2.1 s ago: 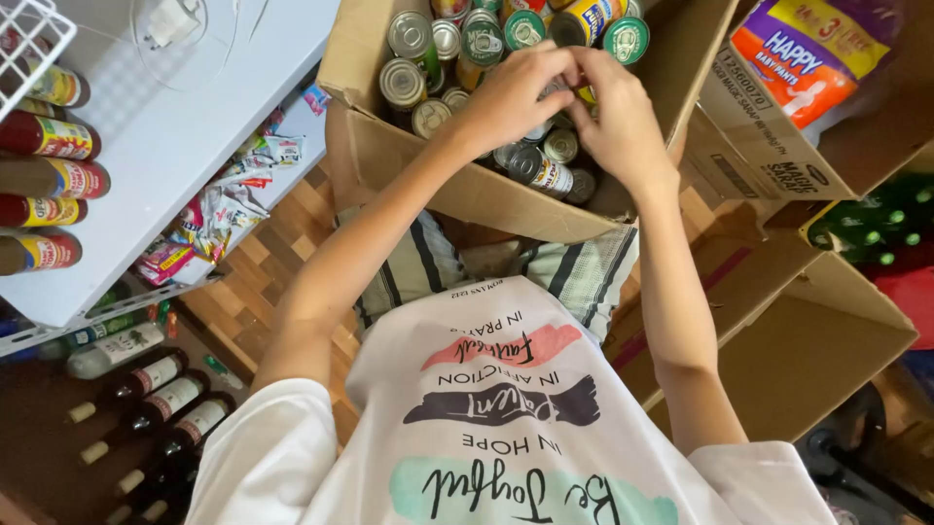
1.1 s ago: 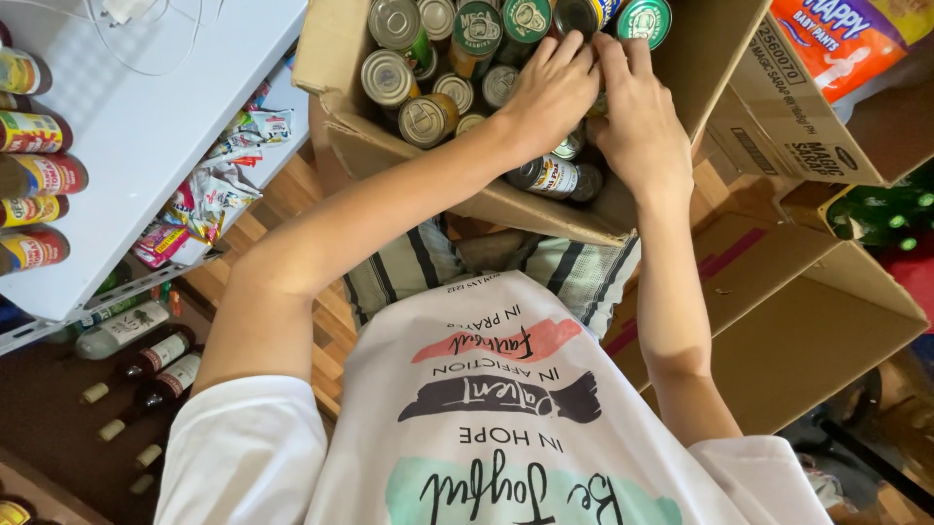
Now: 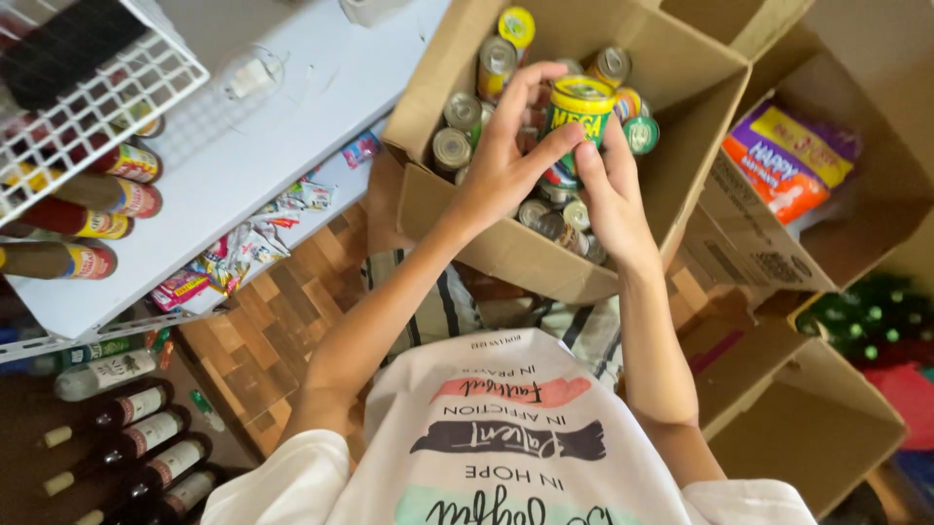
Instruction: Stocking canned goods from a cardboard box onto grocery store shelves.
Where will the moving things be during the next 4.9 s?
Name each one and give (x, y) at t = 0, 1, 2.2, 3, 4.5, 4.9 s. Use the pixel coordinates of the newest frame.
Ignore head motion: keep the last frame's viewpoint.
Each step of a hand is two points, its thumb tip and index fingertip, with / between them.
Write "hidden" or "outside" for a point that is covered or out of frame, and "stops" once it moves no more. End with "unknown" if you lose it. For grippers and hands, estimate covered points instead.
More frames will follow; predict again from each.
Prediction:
green Mega sardine can with yellow lid: (579, 115) outside outside outside outside outside
left hand: (580, 132)/(566, 78) outside outside outside outside outside
right hand: (585, 143)/(584, 96) outside outside outside outside outside

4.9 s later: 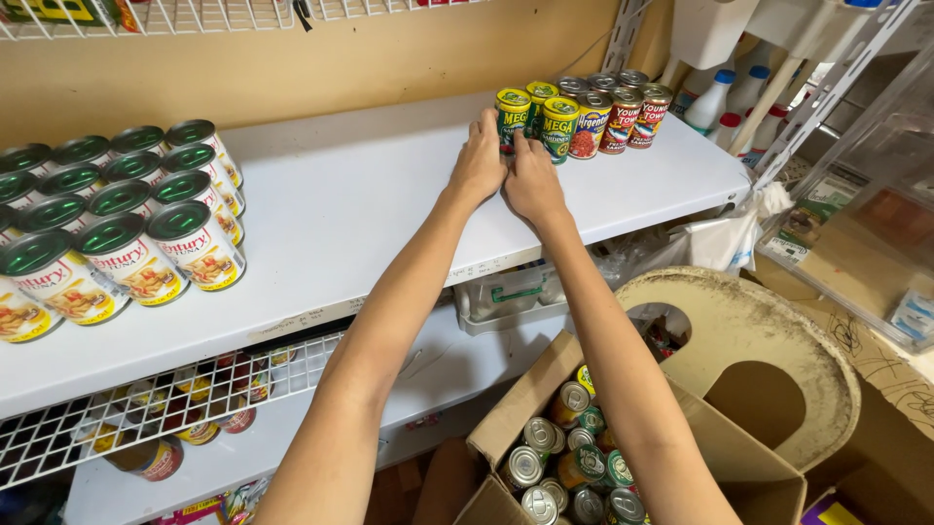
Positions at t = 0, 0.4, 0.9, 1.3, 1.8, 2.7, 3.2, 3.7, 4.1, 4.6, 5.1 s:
green and yellow Mega can with green lid: hidden hidden hidden hidden hidden outside outside outside outside outside (522, 302)
left hand: (504, 154)/(495, 116) (503, 158)/(490, 117) (595, 225)/(596, 211) (648, 429)/(642, 415) outside outside unknown
right hand: (514, 161)/(519, 129) (515, 164)/(516, 133) (596, 241)/(602, 220) (650, 428)/(655, 421) outside outside outside outside outside outside/(623, 488) (519, 344)/(561, 249)

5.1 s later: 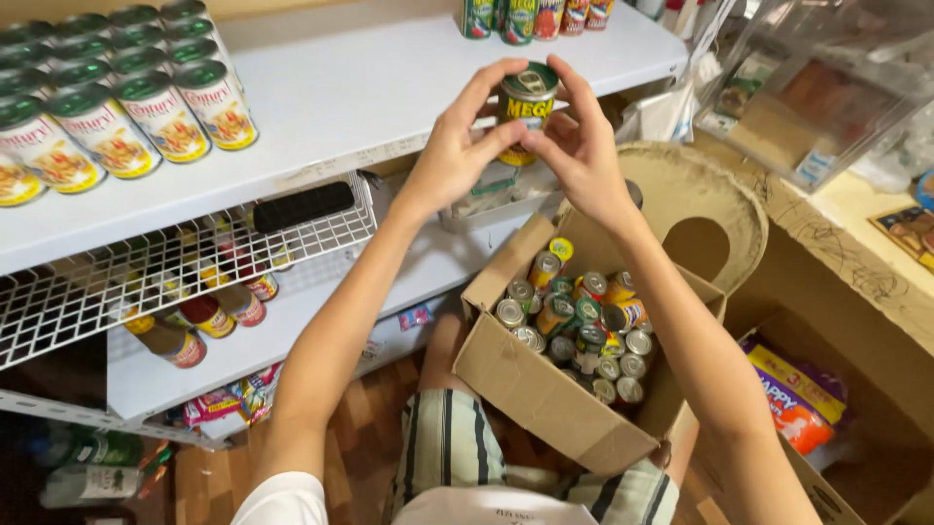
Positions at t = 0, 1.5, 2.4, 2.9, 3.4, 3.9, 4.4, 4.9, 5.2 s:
green and yellow Mega can with green lid: (525, 111) (502, 25) (501, 14) (503, 6) hidden hidden hidden hidden hidden
left hand: (524, 130)/(524, 66) (501, 28)/outside (501, 15)/outside (509, 14)/outside (610, 162)/(606, 147) (626, 295)/(625, 289) (590, 379)/(585, 367) (573, 422)/(576, 383) (572, 413)/(571, 400)
right hand: (526, 139)/(554, 59) (504, 40)/outside (513, 38)/outside (519, 40)/outside (606, 177)/(612, 147) (618, 304)/(632, 288) (595, 383)/(608, 361) (594, 419)/(599, 393) (601, 418)/(592, 364)

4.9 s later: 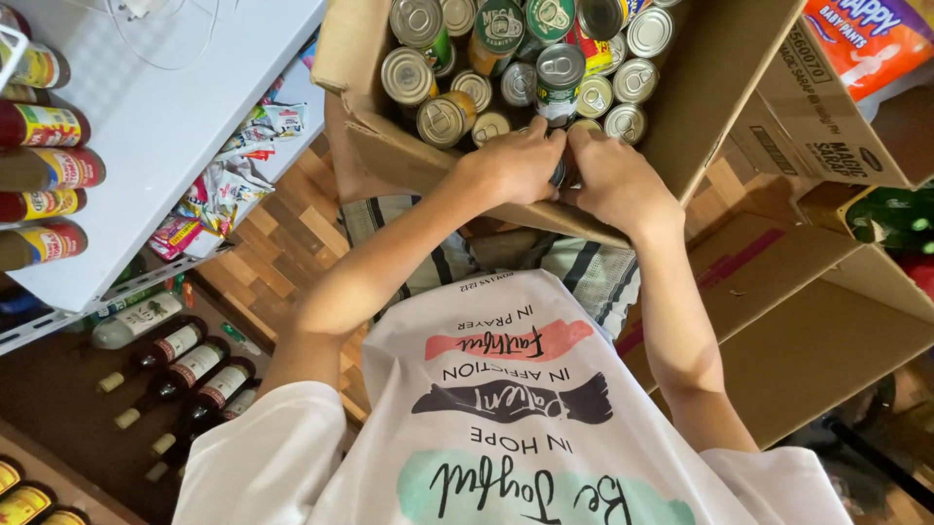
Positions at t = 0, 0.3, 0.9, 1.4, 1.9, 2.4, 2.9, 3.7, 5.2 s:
white Uni-Pak can: (562, 168) (570, 164) (543, 125) (505, 98) outside hidden outside hidden hidden
left hand: (550, 199)/(551, 142) (554, 177)/(553, 159) (561, 125)/(545, 66) (528, 136)/(489, 6) (298, 55)/outside unknown
right hand: (574, 192)/(579, 155) (583, 190)/(565, 118) (557, 133)/(562, 67) (529, 94)/outside (331, 10)/outside unknown

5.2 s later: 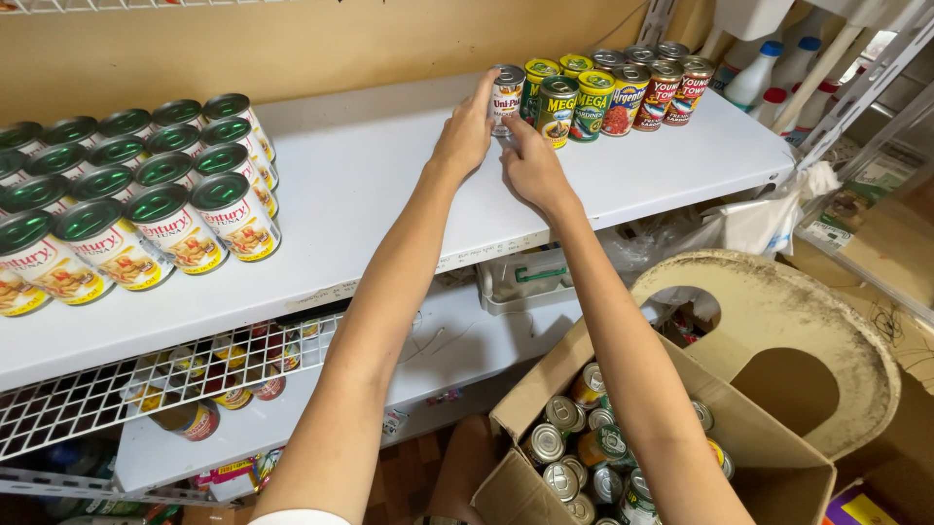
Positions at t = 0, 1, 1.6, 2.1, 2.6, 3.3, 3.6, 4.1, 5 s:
white Uni-Pak can: (505, 99) (482, 96) stops
green King Cup can with silver lid: hidden hidden hidden outside outside (643, 522) outside outside (602, 475)
left hand: (488, 121)/(494, 67) (514, 113)/(508, 68) (678, 369)/(670, 355) (657, 497)/(653, 487) (642, 516)/(642, 497) outside/(626, 518) outside (636, 509)/(639, 496) (587, 505)/(581, 420)
right hand: (507, 151)/(504, 116) (533, 140)/(533, 120) (685, 381)/(692, 356) (659, 512)/(666, 492) outside/(664, 514) outside outside outside/(674, 511) (596, 515)/(642, 436)

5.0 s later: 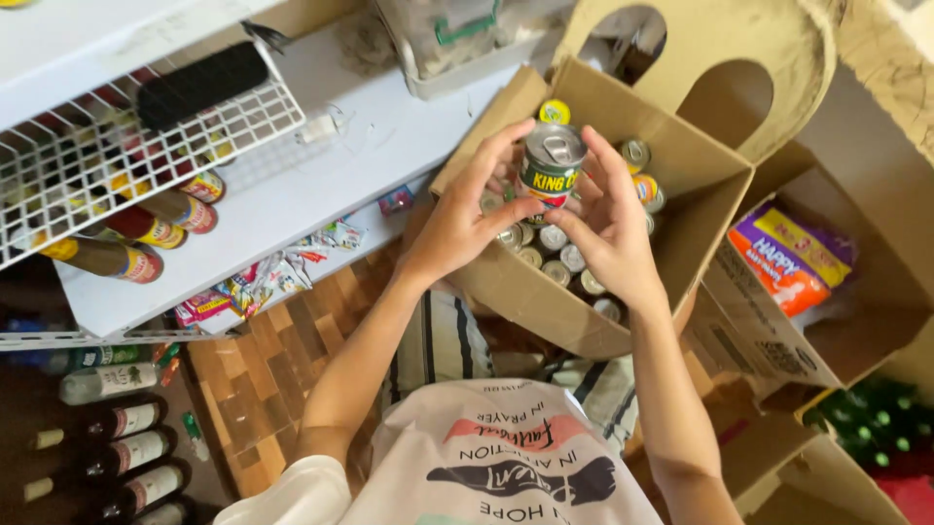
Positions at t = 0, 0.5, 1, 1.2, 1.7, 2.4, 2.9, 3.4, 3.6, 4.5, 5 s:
green King Cup can with silver lid: (550, 168) outside outside outside outside outside outside outside hidden hidden hidden
left hand: (539, 206)/(526, 122) outside outside outside outside outside outside outside outside (618, 215)/(623, 199) (603, 234)/(621, 186)
right hand: (549, 217)/(588, 129) outside outside outside outside outside outside outside outside (630, 211)/(640, 192) (619, 239)/(632, 190)

